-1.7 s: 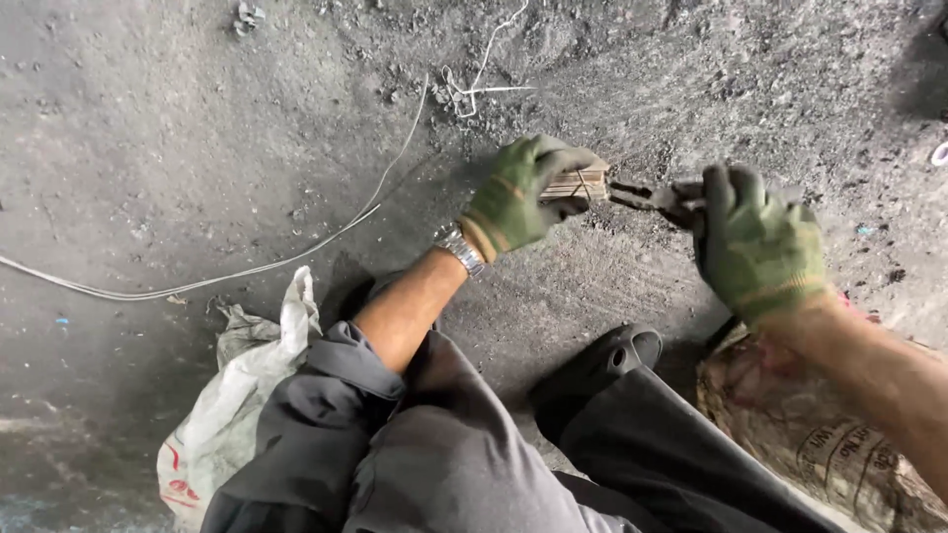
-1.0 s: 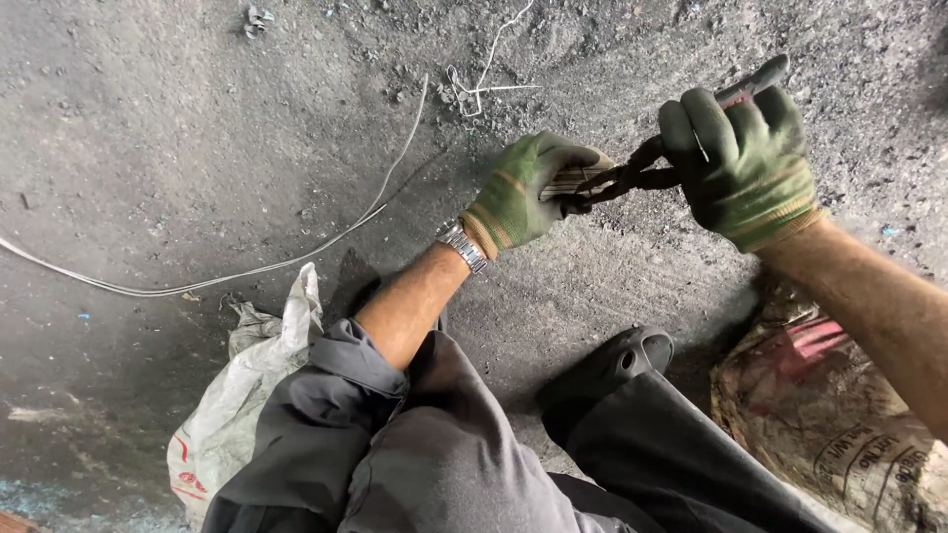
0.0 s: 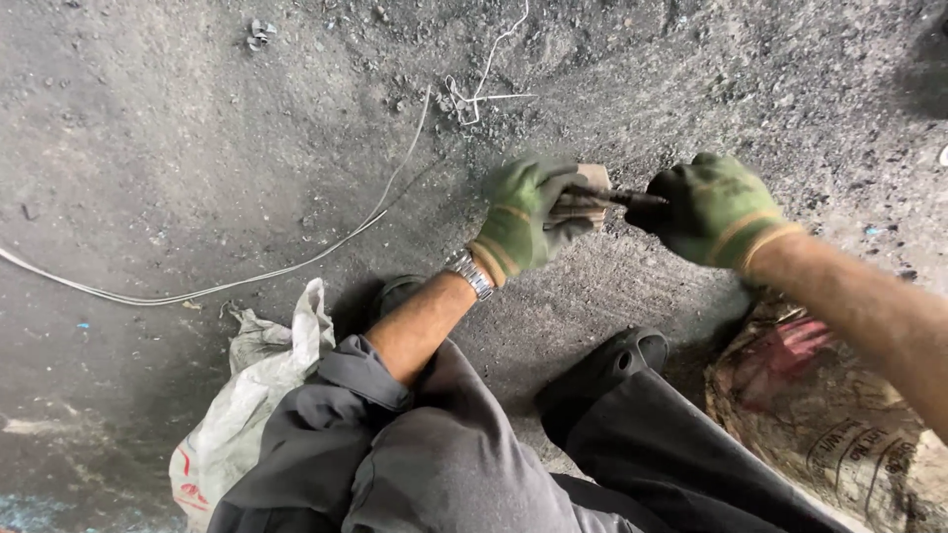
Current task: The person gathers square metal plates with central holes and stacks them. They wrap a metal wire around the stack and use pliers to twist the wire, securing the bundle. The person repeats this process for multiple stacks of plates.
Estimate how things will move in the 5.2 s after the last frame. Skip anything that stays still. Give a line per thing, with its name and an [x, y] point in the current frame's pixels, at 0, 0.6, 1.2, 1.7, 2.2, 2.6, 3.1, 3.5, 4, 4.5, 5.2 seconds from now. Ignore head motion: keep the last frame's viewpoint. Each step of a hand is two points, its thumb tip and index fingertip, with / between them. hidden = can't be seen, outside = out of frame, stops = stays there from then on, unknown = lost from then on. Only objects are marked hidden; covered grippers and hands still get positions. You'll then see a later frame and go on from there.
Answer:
wire-tied stack of square metal plates: [578, 194] [575, 198] [584, 205] [590, 195] [593, 163] [589, 166] [587, 167] [583, 165] stops
pliers: [640, 200] [616, 253] [669, 232] [673, 219] [684, 202] [683, 165] [678, 158] [672, 150] [674, 164] [678, 161] [655, 184]
left hand: [584, 222]/[569, 173] [550, 227]/[565, 217] [578, 248]/[578, 209] [589, 223]/[578, 211] [601, 184]/[593, 138] [614, 188]/[597, 137] [611, 186]/[587, 125] [599, 190]/[592, 120] [600, 190]/[585, 116] [592, 186]/[582, 132] [598, 186]/[582, 137]
right hand: [638, 222]/[643, 206] [613, 267]/[612, 270] [678, 243]/[690, 233] [666, 243]/[669, 226] [675, 222]/[688, 206] [683, 177]/[735, 146] [677, 173]/[725, 124] [691, 156]/[724, 145] [677, 180]/[727, 169] [701, 177]/[727, 155] [670, 194]/[659, 171]

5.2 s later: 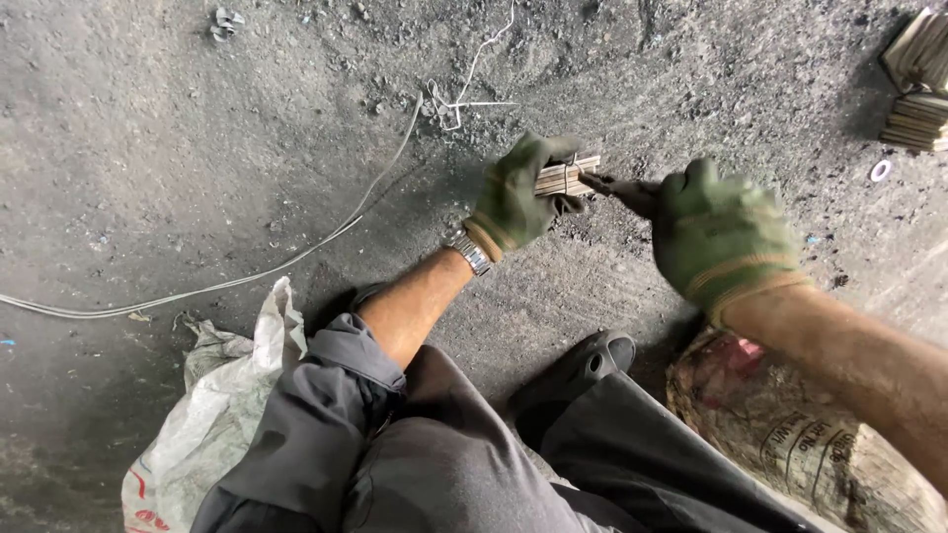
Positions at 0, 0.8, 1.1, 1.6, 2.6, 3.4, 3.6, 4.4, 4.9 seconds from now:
wire-tied stack of square metal plates: [566, 178] [568, 176] [566, 178] [578, 188] [580, 181] [582, 180] [587, 179] [592, 188] [592, 192]
pliers: [643, 195] [659, 186] [658, 176] [650, 182] [665, 215] [675, 198] [663, 194] [649, 205] [679, 212]
left hand: [586, 196]/[571, 148] [589, 198]/[571, 141] [587, 200]/[570, 141] [593, 215]/[587, 155] [597, 197]/[587, 142] [600, 200]/[592, 145] [599, 200]/[599, 144] [612, 202]/[601, 151] [608, 221]/[605, 166]
right hand: [658, 205]/[646, 183] [677, 202]/[701, 203] [690, 192]/[710, 160] [663, 189]/[691, 154] [678, 247]/[666, 213] [674, 215]/[691, 189] [674, 220]/[693, 184] [636, 207]/[681, 234] [680, 218]/[707, 219]

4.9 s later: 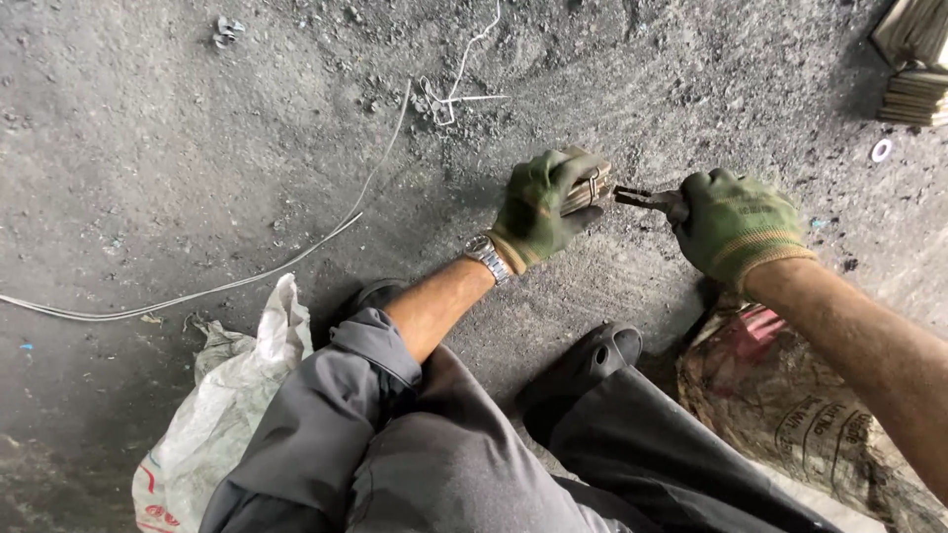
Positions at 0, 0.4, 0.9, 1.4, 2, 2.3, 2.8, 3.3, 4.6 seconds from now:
wire-tied stack of square metal plates: [584, 185] [587, 189] [582, 201] [578, 215] [580, 223] [580, 222] [580, 222] [588, 217] [604, 161]
pliers: [673, 203] [668, 213] [648, 220] [621, 247] [613, 280] [618, 270] [627, 294] [643, 238] [695, 172]
left hand: [601, 214]/[595, 159] [597, 230]/[601, 188] [587, 243]/[577, 214] [579, 261]/[571, 229] [560, 233]/[574, 221] [574, 247]/[572, 221] [563, 253]/[570, 232] [577, 243]/[576, 229] [606, 154]/[602, 131]
right hand: [673, 209]/[702, 209] [666, 219]/[679, 207] [642, 223]/[667, 216] [609, 260]/[626, 255] [591, 296]/[616, 316] [609, 285]/[613, 294] [635, 291]/[612, 307] [659, 242]/[665, 209] [705, 178]/[742, 174]

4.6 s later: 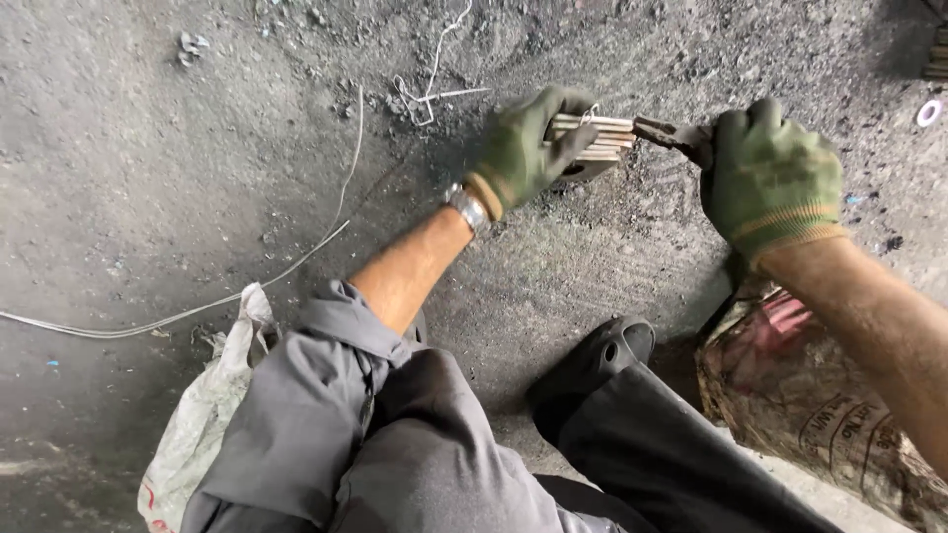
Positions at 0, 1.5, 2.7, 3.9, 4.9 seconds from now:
wire-tied stack of square metal plates: [590, 139] [591, 164] stops
pliers: [693, 144] [671, 160] [664, 158] [649, 171] [589, 270]
left hand: [591, 131]/[585, 107] [602, 173]/[587, 142] [608, 182]/[589, 147] [607, 176]/[584, 147] [594, 191]/[594, 155]
right hand: [702, 150]/[746, 142] [673, 164]/[715, 180] [690, 168]/[697, 156] [628, 197]/[664, 192] [610, 286]/[624, 260]

